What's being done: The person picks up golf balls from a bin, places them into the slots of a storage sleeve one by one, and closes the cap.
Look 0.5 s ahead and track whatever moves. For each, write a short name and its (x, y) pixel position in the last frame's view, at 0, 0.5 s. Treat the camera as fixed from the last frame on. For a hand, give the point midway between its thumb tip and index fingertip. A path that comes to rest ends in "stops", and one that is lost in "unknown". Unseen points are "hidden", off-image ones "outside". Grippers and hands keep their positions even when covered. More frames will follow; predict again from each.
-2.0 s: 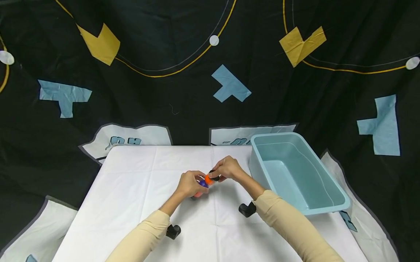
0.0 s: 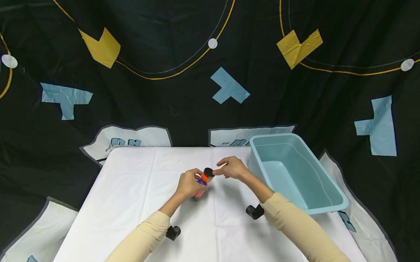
clear storage sleeve with colored golf balls: (202, 184) (198, 175)
black round sleeve cap: (209, 172) (198, 162)
left hand: (207, 182) (200, 171)
right hand: (216, 169) (228, 168)

